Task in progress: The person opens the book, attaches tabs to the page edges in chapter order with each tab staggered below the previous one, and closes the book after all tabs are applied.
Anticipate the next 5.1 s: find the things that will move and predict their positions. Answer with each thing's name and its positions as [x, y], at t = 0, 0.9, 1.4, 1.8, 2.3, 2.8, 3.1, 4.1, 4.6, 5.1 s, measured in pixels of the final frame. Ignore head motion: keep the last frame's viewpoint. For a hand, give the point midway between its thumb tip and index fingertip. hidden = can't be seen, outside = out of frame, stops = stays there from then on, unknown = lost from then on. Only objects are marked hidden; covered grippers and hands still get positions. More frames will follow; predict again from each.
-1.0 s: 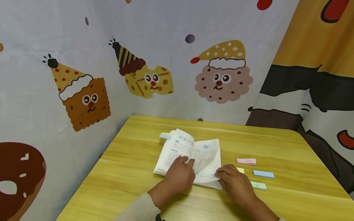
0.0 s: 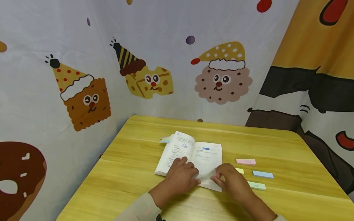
left hand: [200, 178] [189, 166] [199, 179] [196, 170] [187, 164] [199, 177] [198, 176] [185, 154] [197, 176] [199, 172]

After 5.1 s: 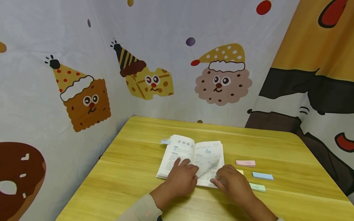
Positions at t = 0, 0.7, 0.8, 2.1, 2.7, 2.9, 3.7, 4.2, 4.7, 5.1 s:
left hand: [198, 174] [191, 170] [193, 173] [188, 156] [201, 183] [200, 181] [190, 166] [202, 179] [198, 175] [200, 172]

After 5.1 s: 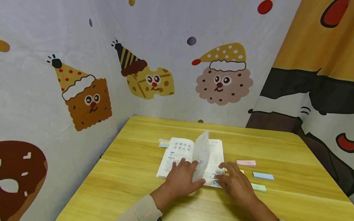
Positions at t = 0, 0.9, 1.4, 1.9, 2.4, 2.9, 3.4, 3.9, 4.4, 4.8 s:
green sticky tab: hidden hidden hidden hidden hidden hidden hidden [247, 185] [247, 184] [238, 168]
left hand: [201, 171] [199, 172] [201, 173] [186, 154] [197, 174] [200, 178] stops
right hand: [219, 181] [225, 179] [216, 179] [216, 183] [216, 184] [222, 182] [248, 183] [252, 187] [254, 187] [241, 168]

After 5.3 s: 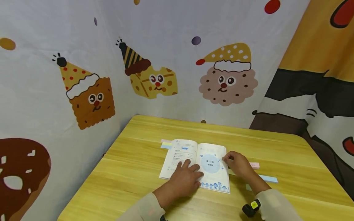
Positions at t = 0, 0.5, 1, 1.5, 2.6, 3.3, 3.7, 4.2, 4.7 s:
green sticky tab: [226, 160] [225, 159] [225, 160] hidden [172, 147] stops
left hand: [203, 180] [203, 180] [203, 180] [203, 180] [202, 177] [191, 163] [204, 184] [203, 180] [193, 155]
right hand: [226, 160] [225, 160] [224, 161] [221, 167] [225, 189] [223, 188] [224, 187] [226, 179] [224, 185]

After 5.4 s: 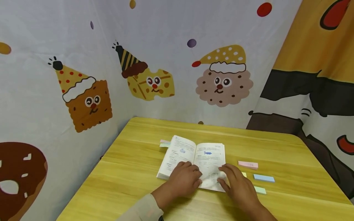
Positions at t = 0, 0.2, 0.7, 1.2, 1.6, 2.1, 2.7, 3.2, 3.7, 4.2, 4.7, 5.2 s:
left hand: [202, 179] [199, 166] [196, 175] [201, 172] [188, 159] [203, 182] [187, 155] [201, 181] [199, 171] [190, 163] [203, 180] [192, 158]
right hand: [221, 177] [218, 181] [219, 181] [216, 183] [216, 188] [220, 183] [216, 188] [221, 185] [217, 181] [217, 187] [223, 180] [217, 186]

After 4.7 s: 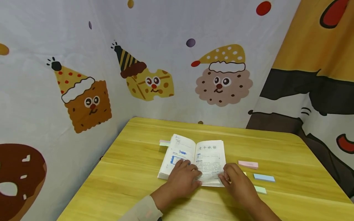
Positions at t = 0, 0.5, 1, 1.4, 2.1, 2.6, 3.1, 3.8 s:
left hand: [203, 180] [192, 158] [197, 176] [202, 183] [192, 158] [195, 173] [203, 180] [188, 155]
right hand: [223, 180] [217, 186] [218, 189] [220, 189] [218, 184] [217, 188] [219, 179] [218, 183]

